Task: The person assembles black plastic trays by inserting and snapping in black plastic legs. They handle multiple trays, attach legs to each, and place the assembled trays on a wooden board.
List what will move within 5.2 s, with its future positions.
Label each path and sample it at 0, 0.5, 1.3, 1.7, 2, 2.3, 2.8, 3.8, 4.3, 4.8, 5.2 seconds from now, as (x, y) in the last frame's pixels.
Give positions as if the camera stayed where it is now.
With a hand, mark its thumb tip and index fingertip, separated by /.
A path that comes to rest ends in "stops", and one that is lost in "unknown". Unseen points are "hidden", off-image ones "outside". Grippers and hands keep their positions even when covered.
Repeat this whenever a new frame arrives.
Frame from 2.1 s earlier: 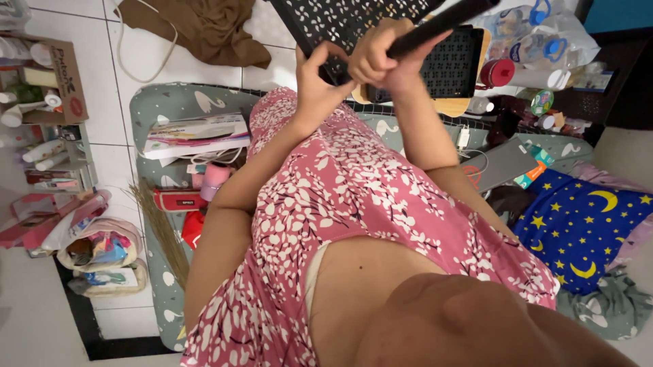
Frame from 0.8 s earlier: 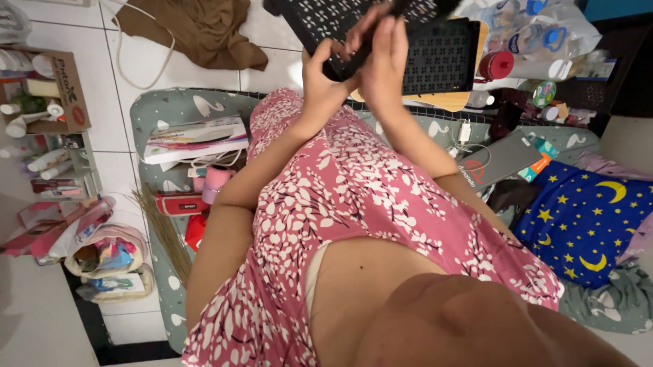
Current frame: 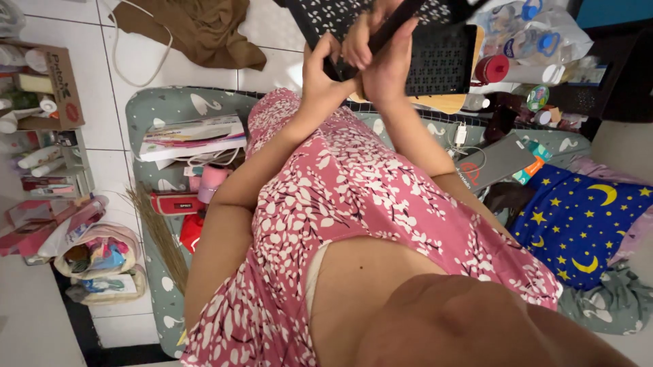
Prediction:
black perforated tray with wheels: (352, 10) (350, 13) (348, 9) (336, 16) (326, 22) (330, 12) (340, 12) (334, 8) (325, 4) (331, 12) (346, 32)
black plastic leg: (390, 29) (407, 25) (401, 20) (384, 21) (384, 28) (413, 45) (406, 70) hidden hidden hidden hidden
left hand: (362, 73)/(336, 59) (355, 75)/(330, 60) (362, 74)/(335, 66) (358, 72)/(334, 70) (352, 67)/(334, 69) (358, 58)/(349, 56) (358, 59)/(354, 49) (350, 56)/(348, 40) (347, 58)/(340, 51) (349, 52)/(284, 21) (329, 38)/(285, 1)
right hand: (415, 26)/(377, 23) (398, 45)/(374, 59) (404, 38)/(380, 35) (403, 17)/(381, 11) (377, 38)/(375, 23) (409, 49)/(406, 41) (392, 62)/(389, 72) (404, 48)/(406, 46) unknown

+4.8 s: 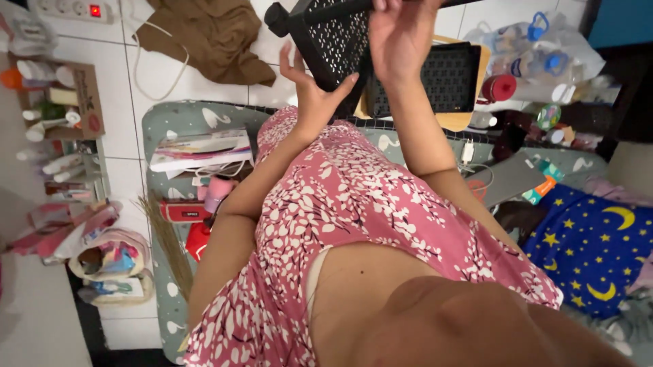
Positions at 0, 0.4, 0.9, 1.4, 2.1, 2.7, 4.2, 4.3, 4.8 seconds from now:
black perforated tray with wheels: (335, 43) (348, 62) (381, 85) (364, 43) (345, 47) (371, 66) (370, 31) (365, 38) (356, 27)
black plastic leg: hidden (424, 29) (430, 80) (449, 99) (465, 79) (475, 73) (483, 79) (493, 80) (483, 31)
black plastic leg: hidden hidden hidden (523, 1) (538, 21) (553, 39) hidden hidden hidden
left hand: (351, 78)/(291, 50) (332, 66)/(291, 34) (329, 86)/(323, 47) (336, 82)/(319, 45) (344, 76)/(319, 46) (357, 75)/(342, 33) (357, 67)/(340, 37) (363, 69)/(344, 40) (367, 63)/(336, 35)

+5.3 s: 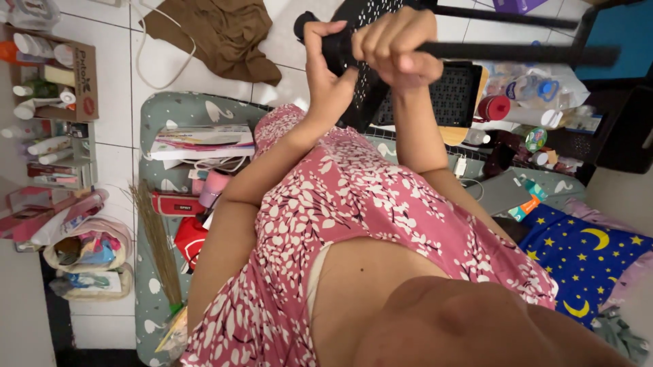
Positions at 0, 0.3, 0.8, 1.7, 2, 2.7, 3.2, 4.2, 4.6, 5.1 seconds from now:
black perforated tray with wheels: (365, 51) (335, 29) (349, 27) (346, 51) (346, 48) (342, 55) (332, 64) (343, 51) (302, 55) (325, 79)
black plastic leg: (480, 52) (412, 12) (456, 27) (383, 40) (414, 83) (404, 93) hidden hidden hidden hidden
black plastic leg: (500, 16) hidden hidden hidden hidden (412, 59) (410, 54) (406, 44) (408, 46) (419, 57)
left hand: (349, 66)/(339, 26) (340, 56)/(317, 26) (338, 58)/(322, 29) (346, 58)/(336, 44) (338, 62)/(333, 50) (323, 66)/(319, 52) (285, 54)/(273, 25) (329, 64)/(313, 56) (399, 89)/(385, 77) (403, 117)/(388, 110)
right hand: (408, 55)/(411, 65) (417, 7)/(383, 12) (402, 2)/(393, 47) (376, 41)/(365, 45) (412, 80)/(404, 76) (393, 86)/(393, 91) (413, 61)/(417, 51) (393, 53)/(404, 50) (402, 67)/(393, 64) (438, 43)/(414, 52)

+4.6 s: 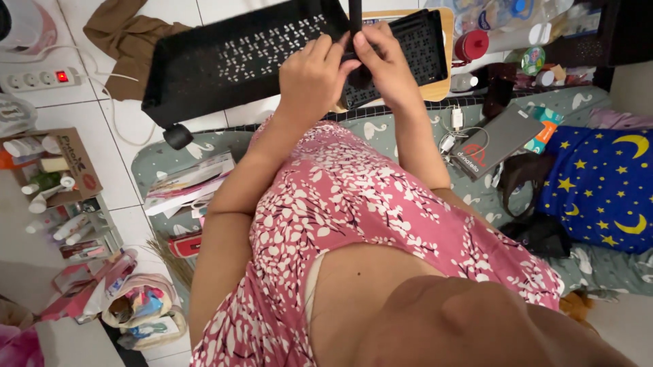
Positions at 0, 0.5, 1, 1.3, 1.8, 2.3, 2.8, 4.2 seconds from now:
black perforated tray with wheels: (250, 59) (280, 76) (272, 66) (266, 75) (262, 67) (259, 87) (265, 84) (258, 84)
black plastic leg: (355, 15) (364, 24) (363, 29) (357, 28) (368, 26) (351, 33) (356, 28) (347, 30)
left hand: (357, 64)/(339, 55) (370, 90)/(353, 88) (370, 99)/(349, 91) (369, 84)/(349, 84) (368, 102)/(342, 97) (362, 85)/(346, 83) (366, 98)/(340, 93) (362, 81)/(344, 81)
right hand: (354, 40)/(347, 38) (377, 4)/(359, 21) outside/(356, 27) (365, 13)/(350, 30) (377, 1)/(384, 34) (350, 6)/(348, 24) outside/(356, 21) (356, 9)/(343, 24)

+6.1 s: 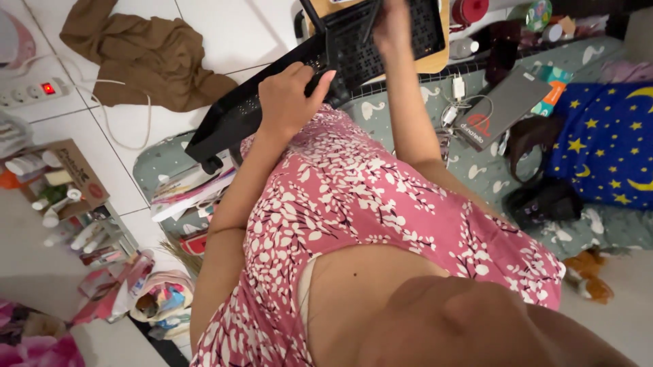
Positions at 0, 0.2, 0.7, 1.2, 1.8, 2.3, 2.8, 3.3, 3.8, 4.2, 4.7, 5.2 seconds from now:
black perforated tray with wheels: (260, 100) (262, 97) (264, 95) (265, 70) (283, 18) (256, 36) (267, 37) (261, 34) (248, 41) (244, 42) (240, 48) (236, 38)
black plastic leg: (311, 14) (324, 16) (324, 14) (328, 10) (316, 15) (332, 13) (346, 22) (366, 17) (325, 16) (332, 13) (319, 19) (350, 5)
left hand: (333, 73)/(307, 86) (338, 80)/(306, 91) (337, 82)/(308, 92) (237, 62)/(213, 82) (287, 48)/(279, 33) (301, 67)/(300, 70) (309, 81)/(305, 78) (309, 76)/(302, 81) (300, 72)/(296, 80) (298, 71)/(294, 79) (295, 75)/(292, 80) (295, 70)/(288, 85)

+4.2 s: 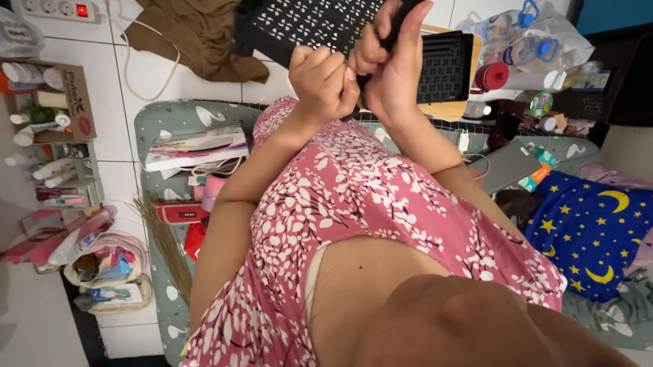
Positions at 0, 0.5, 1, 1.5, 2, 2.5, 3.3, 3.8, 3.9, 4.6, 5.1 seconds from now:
black perforated tray with wheels: (311, 25) (306, 30) (303, 21) (327, 31) (315, 22) (309, 37) (308, 54) (296, 61) (297, 58) (297, 54) (349, 44)
black plastic leg: (398, 22) (388, 23) (418, 19) (413, 16) (419, 19) (384, 14) (387, 26) (410, 73) (409, 79) hidden hidden
left hand: (351, 66)/(344, 73) (347, 69)/(341, 73) (346, 65)/(334, 78) (357, 84)/(345, 90) (357, 77)/(344, 87) (354, 71)/(343, 84) (360, 77)/(344, 88) (342, 62)/(323, 84) (341, 60)/(321, 82) (336, 55)/(318, 80) (371, 85)/(354, 93)
right hand: (430, 11)/(384, 37) outside/(372, 17) outside/(413, 38) (428, 3)/(407, 28) (447, 17)/(405, 40) outside/(380, 10) (416, 10)/(390, 20) (412, 63)/(404, 65) (407, 73)/(401, 75) (393, 79)/(393, 76) (428, 56)/(399, 66)

